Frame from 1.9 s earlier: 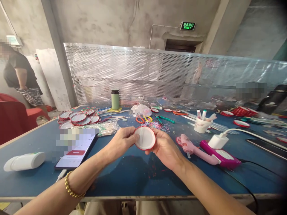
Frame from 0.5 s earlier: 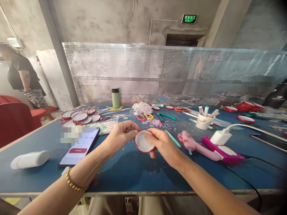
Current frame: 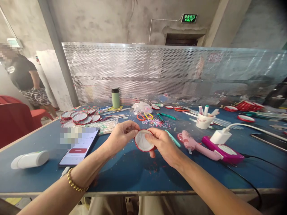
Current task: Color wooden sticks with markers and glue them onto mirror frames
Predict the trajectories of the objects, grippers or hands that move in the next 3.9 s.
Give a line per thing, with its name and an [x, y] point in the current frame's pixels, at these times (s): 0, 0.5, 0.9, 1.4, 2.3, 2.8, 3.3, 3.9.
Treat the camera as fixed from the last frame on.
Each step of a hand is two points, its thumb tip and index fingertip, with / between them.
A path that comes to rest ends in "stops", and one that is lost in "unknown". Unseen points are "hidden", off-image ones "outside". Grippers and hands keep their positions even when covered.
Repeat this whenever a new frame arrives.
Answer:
round white mirror frame with red rim: [144, 140] [145, 141] [145, 138] [142, 130] [144, 131] [143, 133] stops
left hand: [141, 131]/[140, 132] [141, 131]/[139, 133] [142, 131]/[139, 133] [136, 130]/[133, 138] [138, 132]/[138, 138] [139, 133]/[138, 137] [137, 132]/[136, 138] [137, 133]/[134, 139]
right hand: [143, 134]/[141, 137] [144, 134]/[141, 137] [145, 131]/[142, 134] [150, 127]/[151, 126] [147, 127]/[146, 132] [146, 130]/[145, 131] [144, 130]/[143, 134] [145, 129]/[144, 134]

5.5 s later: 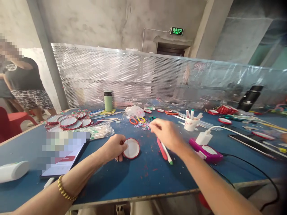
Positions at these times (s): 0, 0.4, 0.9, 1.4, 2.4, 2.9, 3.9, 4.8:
round white mirror frame with red rim: [131, 149] [130, 149] [130, 149] [130, 149] [130, 149] [131, 149] [131, 155] [131, 155]
small red rubber band: hidden hidden hidden hidden hidden hidden [141, 126] [149, 121]
left hand: [127, 147]/[126, 149] [125, 148]/[126, 149] [123, 148]/[125, 149] [123, 148]/[124, 150] [124, 147]/[125, 150] [124, 147]/[125, 149] [136, 131]/[135, 128] [148, 119]/[148, 123]
right hand: [149, 125]/[149, 130] [155, 124]/[153, 126] [153, 129]/[154, 126] [153, 129]/[155, 126] [152, 126]/[153, 122] unknown

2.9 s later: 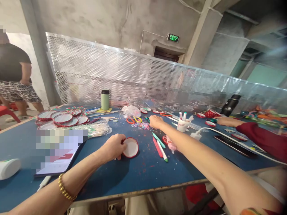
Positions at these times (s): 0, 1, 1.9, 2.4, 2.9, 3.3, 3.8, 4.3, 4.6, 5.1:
small red rubber band: hidden [141, 126] [149, 121] [145, 125] [145, 130] [145, 128] [147, 125] [151, 117] [149, 120] [145, 123]
left hand: [124, 146]/[124, 148] [136, 130]/[135, 127] [147, 119]/[147, 123] [148, 126]/[145, 128] [148, 132]/[143, 137] [146, 131]/[140, 135] [146, 128]/[143, 133] [139, 125]/[138, 130] [144, 119]/[141, 122] [135, 137]/[134, 134]

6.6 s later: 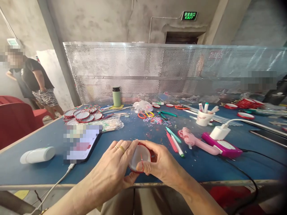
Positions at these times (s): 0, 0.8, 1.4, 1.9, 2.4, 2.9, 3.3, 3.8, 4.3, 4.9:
round white mirror frame with red rim: [139, 158] [131, 149] [136, 154] [139, 149] [142, 149] [145, 149] [144, 149] [141, 151] [134, 148] [135, 150]
small red rubber band: [143, 162] [130, 149] [136, 153] [139, 149] [143, 148] [146, 149] [145, 148] [141, 150] [133, 147] [134, 149]
left hand: [133, 164]/[139, 142] [128, 154]/[128, 134] [131, 166]/[135, 137] [129, 162]/[133, 158] [136, 164]/[136, 169] [142, 162]/[139, 169] [140, 162]/[138, 169] [137, 151]/[131, 167] [128, 147]/[124, 164] [128, 148]/[124, 165]
right hand: [136, 166]/[132, 145] [138, 155]/[132, 155] [137, 156]/[137, 164] [140, 153]/[141, 160] [144, 153]/[144, 162] [146, 152]/[145, 163] [146, 153]/[144, 162] [143, 155]/[141, 161] [143, 165]/[142, 153] [142, 165]/[141, 153]

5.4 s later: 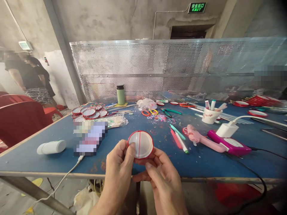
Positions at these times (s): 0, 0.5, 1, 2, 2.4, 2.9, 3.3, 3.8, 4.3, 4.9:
round white mirror frame with red rim: [140, 145] [141, 148] [140, 146] [140, 157] [140, 157] [142, 158] [142, 159] stops
small red rubber band: [139, 145] [140, 148] [140, 146] [140, 156] [140, 156] [141, 157] [141, 158] stops
left hand: [134, 143]/[131, 159] [135, 146]/[130, 163] [134, 145]/[133, 159] [133, 153]/[130, 170] [138, 142]/[140, 142] [140, 145]/[139, 148] [141, 145]/[142, 148] [138, 145]/[143, 148] [136, 143]/[139, 138] [133, 144]/[139, 151]
right hand: [147, 158]/[146, 148] [147, 158]/[146, 147] [146, 162]/[143, 150] [150, 149]/[144, 144] [144, 148]/[140, 150] [145, 149]/[142, 151] [145, 150]/[142, 153] [145, 150]/[141, 153] [144, 150]/[141, 153] [145, 151]/[143, 154]

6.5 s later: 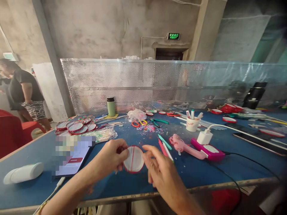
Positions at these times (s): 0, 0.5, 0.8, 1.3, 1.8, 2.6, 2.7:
round white mirror frame with red rim: [133, 159] [134, 144] [134, 146] [133, 146] [134, 146] [130, 151] [130, 151]
small red rubber band: [132, 159] [134, 144] [133, 145] [133, 145] [134, 145] [130, 150] [130, 150]
left hand: [127, 153]/[127, 156] [128, 143]/[131, 142] [129, 144]/[130, 143] [129, 144]/[130, 143] [129, 144]/[130, 143] [127, 136]/[128, 141] [131, 134]/[133, 137]
right hand: [146, 153]/[142, 151] [153, 121]/[154, 123] [149, 125]/[151, 123] [148, 123]/[149, 120] unknown

